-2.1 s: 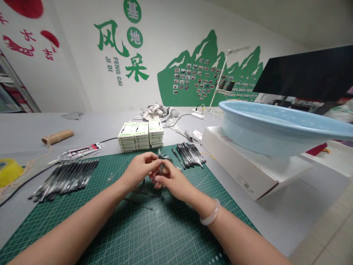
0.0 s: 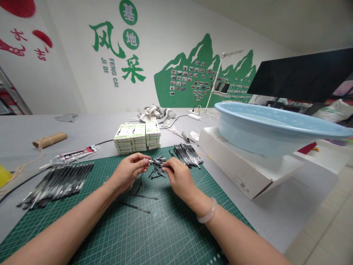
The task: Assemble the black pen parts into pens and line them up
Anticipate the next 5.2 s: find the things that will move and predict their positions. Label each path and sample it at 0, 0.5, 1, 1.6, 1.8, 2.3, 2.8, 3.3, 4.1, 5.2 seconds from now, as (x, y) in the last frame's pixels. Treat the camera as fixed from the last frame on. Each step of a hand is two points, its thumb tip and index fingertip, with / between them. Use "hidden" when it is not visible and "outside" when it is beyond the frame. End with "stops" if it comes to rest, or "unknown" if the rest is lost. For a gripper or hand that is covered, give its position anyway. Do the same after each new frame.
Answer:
black pen: (159, 165) (154, 162) (187, 152) hidden hidden hidden hidden hidden hidden hidden
black pen: hidden hidden hidden hidden hidden hidden (138, 170) (169, 160) (160, 160) (158, 164)
left hand: (150, 160)/(150, 159) (142, 156)/(141, 154) (140, 156)/(140, 153) (130, 154)/(130, 152) (120, 152)/(120, 153) (99, 166)/(89, 164) (139, 160)/(135, 165) (153, 169)/(152, 169) (144, 156)/(145, 151) (149, 157)/(150, 153)
right hand: (164, 167)/(163, 168) (167, 168)/(166, 170) (195, 157)/(193, 158) (190, 158)/(191, 159) (188, 157)/(189, 158) (180, 158)/(180, 159) (163, 168)/(161, 164) (167, 164)/(165, 166) (164, 167)/(159, 166) (160, 171)/(160, 167)

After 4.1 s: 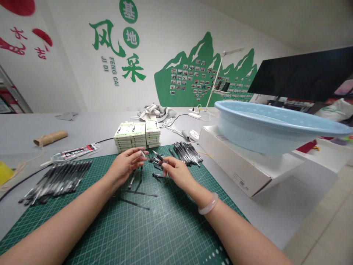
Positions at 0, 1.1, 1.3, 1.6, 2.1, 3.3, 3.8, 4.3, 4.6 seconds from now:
black pen: (159, 158) (158, 162) (158, 161) (158, 163) (157, 163) (187, 152) hidden hidden hidden
black pen: hidden hidden hidden hidden hidden hidden hidden (94, 166) (137, 156)
left hand: (144, 153)/(145, 149) (149, 155)/(150, 151) (149, 155)/(149, 150) (150, 156)/(150, 153) (149, 155)/(149, 152) (107, 151)/(105, 151) unknown
right hand: (163, 164)/(159, 164) (160, 169)/(159, 164) (159, 168)/(163, 167) (160, 168)/(163, 169) (158, 169)/(160, 168) (190, 155)/(190, 156) (190, 155)/(190, 155) (190, 154)/(189, 152) (162, 164)/(161, 161)

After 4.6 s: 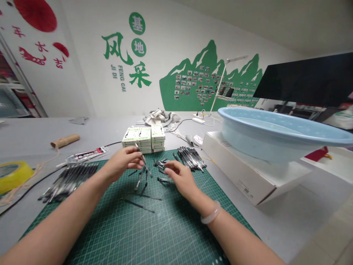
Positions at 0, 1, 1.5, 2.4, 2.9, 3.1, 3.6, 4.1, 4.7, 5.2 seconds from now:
black pen: (143, 160) (175, 160) (161, 172) (157, 176) (160, 166) (181, 159) (196, 157) hidden hidden hidden
black pen: hidden (94, 178) (94, 178) (94, 178) (94, 178) (94, 178) (94, 178) (94, 178) (104, 165) (160, 187)
left hand: (144, 155)/(142, 158) (161, 172)/(162, 172) (139, 161)/(141, 163) (151, 167)/(148, 170) (143, 160)/(141, 162) (137, 157)/(137, 159) (120, 153)/(119, 154) unknown
right hand: (167, 168)/(165, 166) (174, 164)/(172, 164) (162, 175)/(160, 178) (158, 179)/(156, 185) (170, 170)/(171, 172) (185, 160)/(185, 162) (198, 160)/(198, 161) (199, 160)/(198, 160) (187, 159)/(184, 158) (155, 184)/(154, 175)

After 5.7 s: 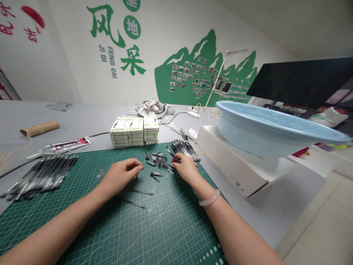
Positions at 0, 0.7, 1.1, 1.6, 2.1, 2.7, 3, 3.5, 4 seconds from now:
black pen: (173, 156) (170, 161) (158, 168) (148, 167) (149, 167) (152, 168) (152, 169) (148, 163) (188, 150)
left hand: (143, 167)/(142, 171) (143, 168)/(142, 172) (152, 172)/(153, 170) (137, 156)/(137, 155) (138, 157)/(138, 155) (141, 160)/(139, 159) (142, 162)/(139, 161) (135, 157)/(132, 155) (135, 157)/(134, 156)
right hand: (174, 163)/(174, 163) (173, 167)/(172, 168) (152, 177)/(152, 175) (153, 171)/(145, 166) (153, 171)/(146, 168) (152, 173)/(155, 172) (153, 174)/(155, 173) (155, 172)/(156, 170) (190, 152)/(189, 153)

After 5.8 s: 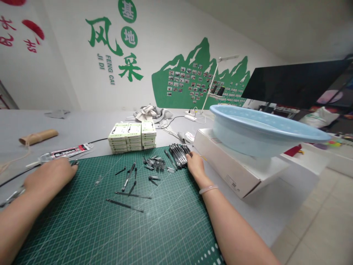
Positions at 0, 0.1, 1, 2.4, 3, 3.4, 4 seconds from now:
black pen: (74, 163) (87, 166) (148, 185) (146, 189) (145, 190) (144, 193) (144, 175)
clear pen cap with black clip: hidden hidden hidden (160, 165) (156, 172) (155, 175) (139, 158)
left hand: (84, 162)/(69, 170) (99, 159)/(90, 164) (150, 177)/(150, 180) (155, 182)/(154, 186) (154, 181)/(154, 186) (153, 183)/(154, 186) (146, 169)/(146, 171)
right hand: (188, 154)/(188, 153) (186, 153)/(186, 149) (140, 186)/(145, 173) (162, 162)/(160, 160) (157, 167)/(158, 164) (155, 167)/(156, 165) (146, 181)/(149, 177)

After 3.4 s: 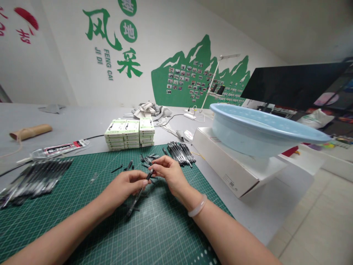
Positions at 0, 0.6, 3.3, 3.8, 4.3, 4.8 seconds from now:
black pen: (141, 192) (141, 173) hidden hidden hidden hidden
black pen: hidden hidden (117, 165) (136, 182) (135, 184) (141, 187)
clear pen cap with black clip: (152, 173) (135, 155) hidden hidden hidden hidden
left hand: (150, 181)/(151, 184) (143, 168)/(142, 169) (122, 159)/(118, 168) (145, 173)/(142, 179) (145, 172)/(141, 179) (149, 180)/(146, 185)
right hand: (152, 165)/(154, 163) (142, 179)/(145, 175) (155, 167)/(154, 166) (152, 171)/(151, 168) (156, 173)/(151, 169) (161, 158)/(162, 160)

